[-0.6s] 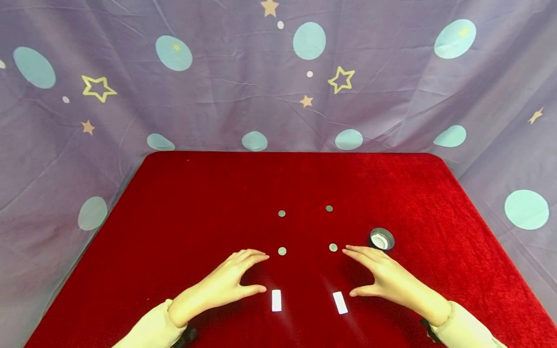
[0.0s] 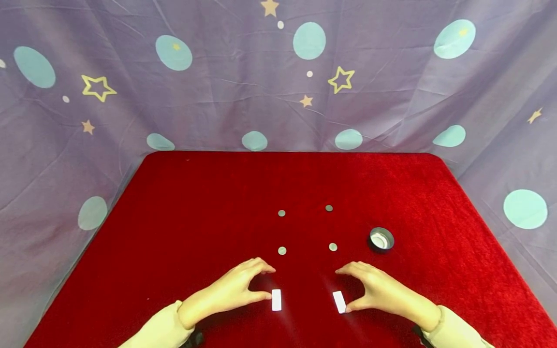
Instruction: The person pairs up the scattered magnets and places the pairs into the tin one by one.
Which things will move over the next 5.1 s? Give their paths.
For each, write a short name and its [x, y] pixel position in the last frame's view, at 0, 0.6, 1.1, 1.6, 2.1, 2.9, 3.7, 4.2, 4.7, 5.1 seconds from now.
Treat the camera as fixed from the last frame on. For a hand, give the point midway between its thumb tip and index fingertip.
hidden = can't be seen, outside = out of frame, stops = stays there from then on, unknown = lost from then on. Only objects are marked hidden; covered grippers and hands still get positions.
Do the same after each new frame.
rectangular silver magnet: [277, 300] [277, 300] [276, 300] [277, 300] [279, 301] [290, 300] [297, 299] [300, 300] [304, 301] [305, 301]
rectangular silver magnet: [339, 302] [339, 302] [340, 302] [340, 301] [337, 301] [328, 299] [319, 298] [317, 299] stops
left hand: [266, 283] [269, 297] [272, 301] [271, 303] [271, 303] [281, 303] [289, 301] [292, 303] [294, 305] [296, 304]
right hand: [335, 291] [331, 303] [329, 306] [331, 303] [329, 302] [320, 300] [311, 301] stops

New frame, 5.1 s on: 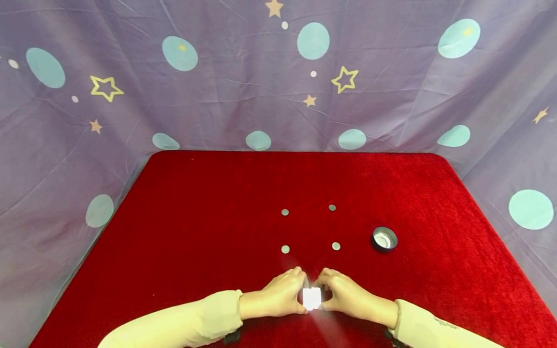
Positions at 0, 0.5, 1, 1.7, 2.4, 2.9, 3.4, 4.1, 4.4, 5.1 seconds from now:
rectangular silver magnet: [308, 299] [308, 299] [308, 299] [307, 298] [305, 299] [304, 297] [289, 289] [296, 277] [303, 271] [318, 258]
rectangular silver magnet: [317, 298] [316, 298] [317, 298] [316, 296] [314, 299] [313, 296] [299, 287] [305, 276] [312, 269] [326, 256]
left hand: [299, 302] [300, 302] [303, 299] [303, 294] [303, 293] [302, 290] [289, 281] [296, 269] [303, 263] [315, 251]
right hand: [310, 299] [319, 288] [337, 275] [355, 263] [351, 273] [337, 300] [341, 296] [362, 254] [374, 244] [382, 238]

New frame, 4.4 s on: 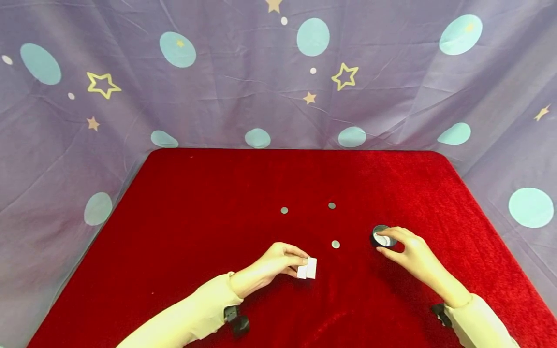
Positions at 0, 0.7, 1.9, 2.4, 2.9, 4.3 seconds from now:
rectangular silver magnet: [302, 270] [317, 257] [349, 237] [359, 234] [368, 235] [379, 237]
rectangular silver magnet: [312, 268] [326, 255] [356, 233] [366, 231] [374, 231] [384, 233]
left hand: [302, 262] [314, 249] [344, 229] [353, 228] [362, 228] [371, 231]

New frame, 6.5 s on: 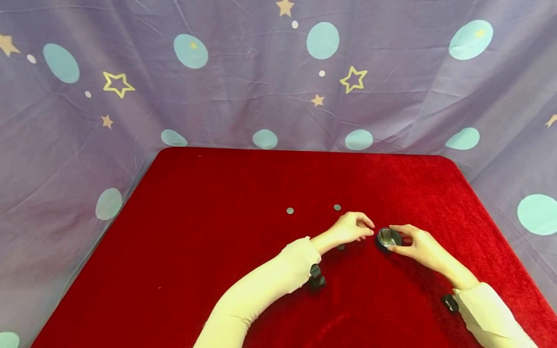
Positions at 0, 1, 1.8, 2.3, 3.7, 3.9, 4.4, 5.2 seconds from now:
round silver magnet: [290, 247] [290, 247] [290, 247] [290, 247] [293, 248] [294, 247] [300, 247] [305, 247]
round silver magnet: [341, 246] [341, 246] [341, 246] [341, 246] [339, 245] [338, 245] [333, 247] [326, 247]
left hand: [367, 231] [312, 234] [290, 243] [287, 246] [288, 249] [290, 249] [295, 249] [300, 249]
right hand: [383, 238] [362, 236] [339, 244] [334, 247] [333, 246] [332, 246] [326, 248] [320, 249]

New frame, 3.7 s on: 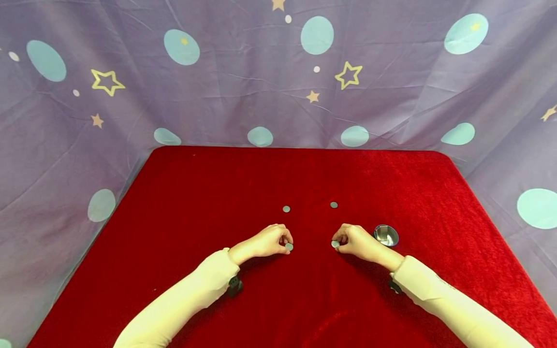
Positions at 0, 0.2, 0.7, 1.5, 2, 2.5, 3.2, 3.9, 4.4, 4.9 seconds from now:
round silver magnet: [289, 246] [291, 246] [296, 246] [301, 246] [304, 246] [306, 246] stops
round silver magnet: [335, 244] [334, 243] [329, 245] [322, 245] [319, 246] stops
left hand: [284, 248] [286, 248] [291, 248] [296, 248] [299, 248] [301, 248] [302, 248] [303, 248] [307, 247] [310, 248]
right hand: [329, 245] [328, 245] [323, 247] [317, 247] [313, 248] [311, 248] [310, 249] [313, 246] [325, 243] [347, 239]

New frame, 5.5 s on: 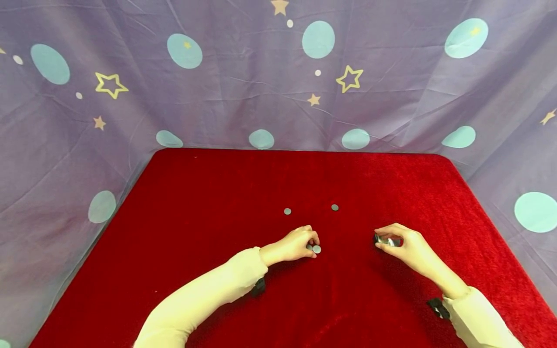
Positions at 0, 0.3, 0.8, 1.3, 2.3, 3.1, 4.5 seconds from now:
round silver magnet: [311, 247] [311, 248] [312, 249] [313, 251] [316, 249] [341, 241] [373, 237]
round silver magnet: [317, 249] [316, 250] [318, 251] [317, 253] [320, 250] [345, 241] [376, 237]
left hand: [311, 252] [310, 252] [310, 252] [309, 253] [313, 250] [338, 242] [368, 240]
right hand: [370, 240] [378, 239] [387, 237] [388, 237] [384, 240] stops

